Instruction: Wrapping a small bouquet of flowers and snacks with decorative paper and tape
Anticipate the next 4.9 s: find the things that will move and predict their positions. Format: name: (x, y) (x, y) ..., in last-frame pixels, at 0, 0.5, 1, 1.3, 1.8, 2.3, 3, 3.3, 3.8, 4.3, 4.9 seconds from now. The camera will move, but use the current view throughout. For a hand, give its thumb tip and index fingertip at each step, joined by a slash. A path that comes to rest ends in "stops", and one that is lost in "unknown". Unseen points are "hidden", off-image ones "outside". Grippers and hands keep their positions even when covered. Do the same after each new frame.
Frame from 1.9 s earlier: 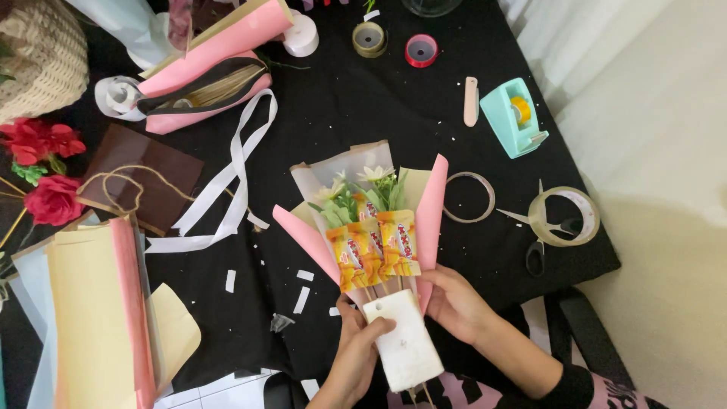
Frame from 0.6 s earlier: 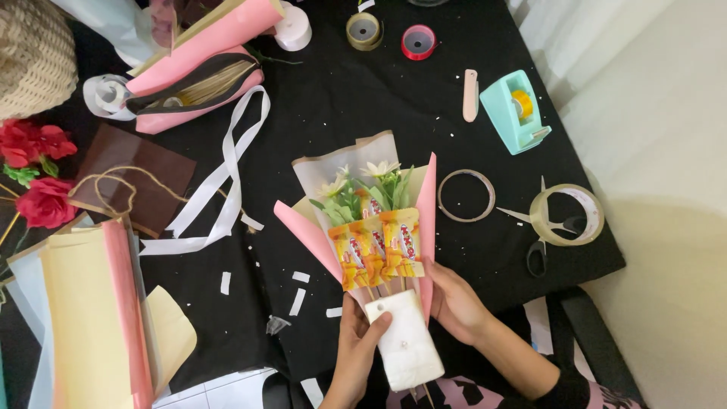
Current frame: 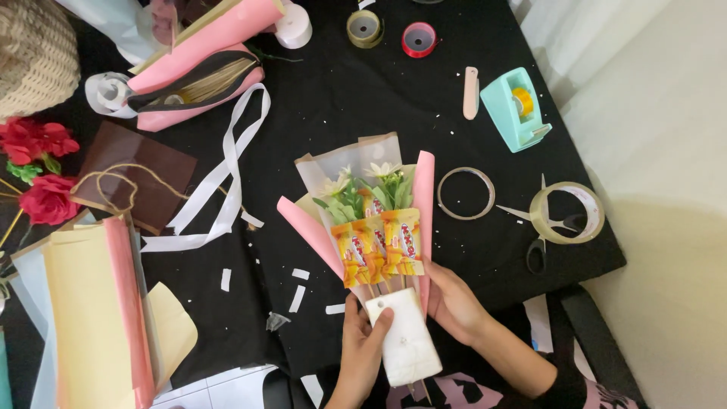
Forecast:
flower and snack bouquet in pink paper: (376, 247) (373, 248) (374, 246) (373, 245) (376, 241) (377, 241) (374, 239) (373, 237) (372, 232) (359, 205) (353, 200)
left hand: (388, 309)/(377, 290) (390, 314)/(367, 292) (396, 319)/(380, 296) (395, 319)/(382, 299) (391, 318)/(387, 304) (392, 319)/(366, 296) (387, 319)/(385, 300) (387, 328)/(381, 293) (370, 329)/(386, 315) (388, 344)/(362, 319) (376, 326)/(350, 314)
right hand: (422, 259)/(395, 260) (423, 306)/(411, 284) (410, 320)/(412, 277) (427, 306)/(417, 282) (419, 302)/(411, 278) (433, 294)/(417, 283) (419, 334)/(426, 291) (422, 326)/(424, 289) (421, 319)/(423, 283) (421, 329)/(422, 280) (407, 328)/(413, 279)

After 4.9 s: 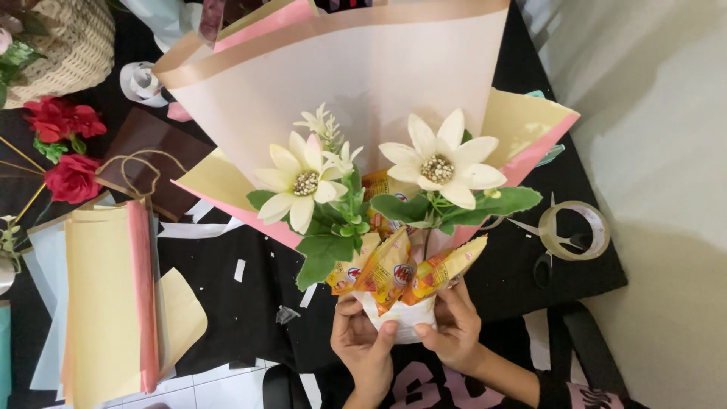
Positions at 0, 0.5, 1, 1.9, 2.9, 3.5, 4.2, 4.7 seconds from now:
flower and snack bouquet in pink paper: (375, 199) (385, 219) (383, 203) (314, 210) (383, 217) (340, 174) (339, 167) (310, 189)
left hand: (391, 321)/(365, 309) (398, 306)/(385, 289) (366, 298)/(368, 275) (353, 394)/(370, 362) (383, 297)/(398, 278) (380, 290)/(367, 257) (339, 296)/(353, 288) (347, 316)/(371, 280)
right hand: (420, 326)/(427, 280) (422, 299)/(425, 272) (429, 304)/(432, 266) (409, 336)/(413, 296) (424, 295)/(424, 267) (403, 293)/(415, 245) (410, 282)/(408, 239) (407, 314)/(399, 267)

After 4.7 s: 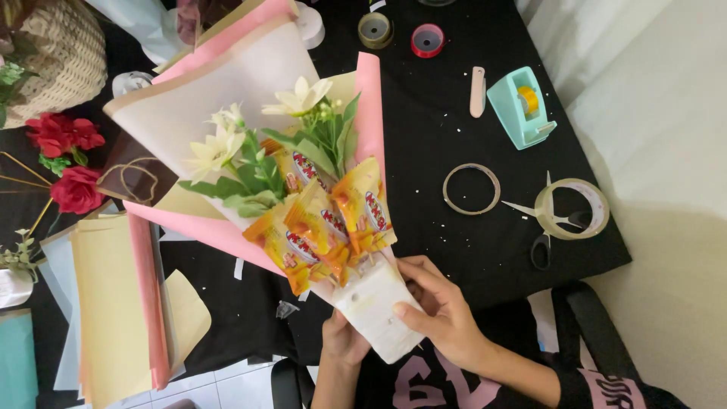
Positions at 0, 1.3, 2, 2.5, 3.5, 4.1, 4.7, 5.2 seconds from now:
flower and snack bouquet in pink paper: (298, 187) (331, 174) (293, 192) (294, 185) (262, 181) (252, 192) (253, 178) (257, 177)
mint green tape dispenser: (520, 108) (520, 108) (520, 108) (520, 108) (520, 113) (519, 114) (498, 136) (500, 145)
left hand: (343, 311)/(368, 274) (359, 295)/(374, 275) (361, 316)/(397, 292) (354, 293)/(390, 277) (301, 275)/(341, 264) (299, 272)/(328, 258) (309, 262)/(336, 252) (314, 258)/(337, 245)
right hand: (397, 307)/(390, 260) (411, 291)/(404, 247) (390, 310)/(392, 261) (377, 313)/(384, 261) (544, 130)/(546, 125) (548, 134)/(551, 130) (553, 129)/(540, 135) (558, 140)/(542, 132)

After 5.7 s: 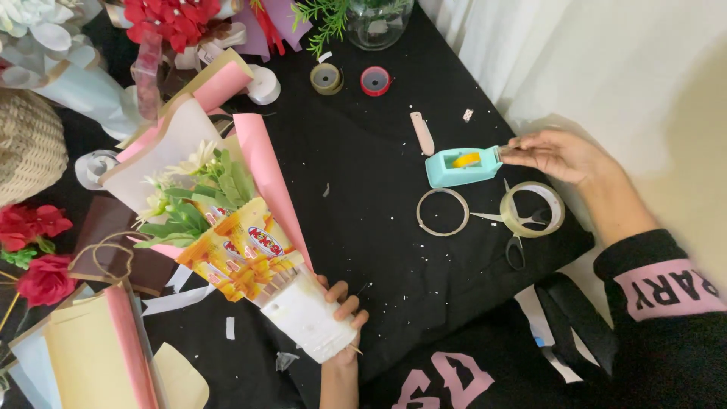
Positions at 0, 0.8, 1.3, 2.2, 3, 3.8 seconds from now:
flower and snack bouquet in pink paper: (231, 227) (229, 230) (232, 230) (229, 234) (237, 223) (260, 175)
mint green tape dispenser: (462, 166) (462, 167) (462, 168) (464, 168) (465, 167) (479, 148)
left hand: (301, 297)/(320, 279) (276, 307)/(325, 284) (277, 309)/(329, 284) (276, 312)/(329, 288) (278, 307)/(333, 282) (322, 272)/(350, 283)
right hand: (525, 142)/(515, 147) (513, 153)/(514, 155) (514, 151)/(496, 152) (501, 158)/(498, 158) (490, 187)/(477, 121) (493, 160)/(504, 133)

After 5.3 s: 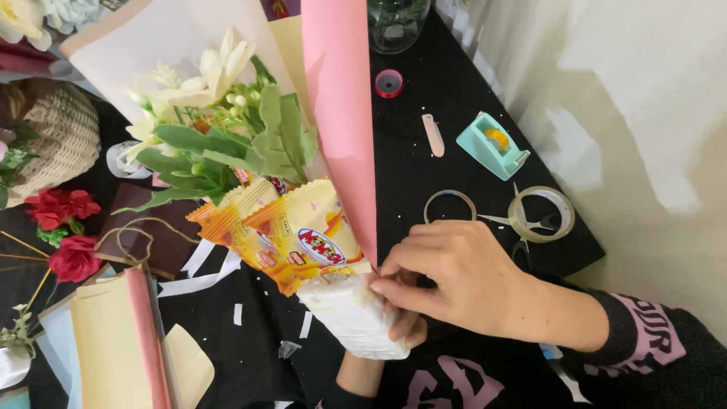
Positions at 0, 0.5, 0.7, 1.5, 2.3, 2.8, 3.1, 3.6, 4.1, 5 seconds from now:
flower and snack bouquet in pink paper: (278, 187) (271, 187) (267, 193) (232, 215) (232, 235) (210, 240) (210, 247) (232, 162) (326, 146) (367, 138)
left hand: (357, 285)/(369, 286) (365, 285)/(380, 284) (366, 293)/(379, 292) (370, 316)/(381, 334) (385, 284)/(381, 337) (359, 318)/(371, 354) (358, 318)/(367, 354) (275, 291)/(333, 241) (350, 257)/(333, 214) (377, 251)/(333, 221)
right hand: (372, 285)/(391, 283) (378, 280)/(393, 273) (377, 283)/(393, 270) (385, 307)/(381, 311) (379, 319)/(384, 299) (382, 295)/(382, 298) (393, 286)/(368, 306) (399, 264)/(373, 235) (370, 266)/(368, 237) (354, 253)/(368, 233)

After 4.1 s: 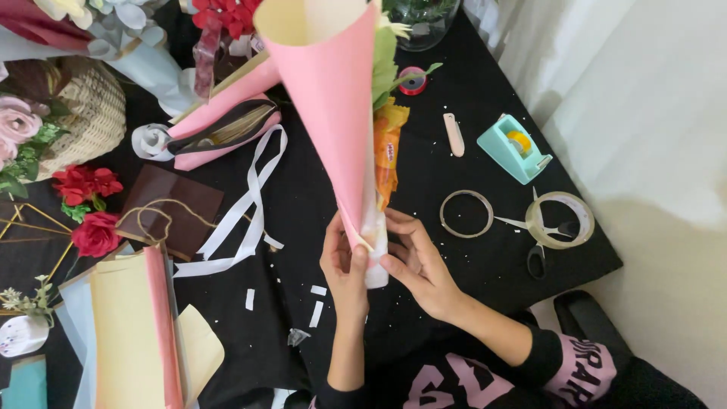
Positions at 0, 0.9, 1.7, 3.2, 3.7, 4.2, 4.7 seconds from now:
flower and snack bouquet in pink paper: (346, 136) (388, 131) (348, 145) (337, 140) (372, 136) (344, 122) (346, 119)
left hand: (364, 248)/(348, 206) (391, 244)/(348, 212) (363, 259)/(334, 216) (364, 266)/(356, 223) (382, 262)/(364, 214) (366, 244)/(321, 211) (375, 243)/(314, 215)
right hand: (383, 259)/(382, 230) (368, 245)/(382, 226) (363, 258)/(372, 231) (545, 178)/(542, 180) (535, 184)/(533, 186) (506, 200)/(500, 207) (384, 231)/(391, 238)

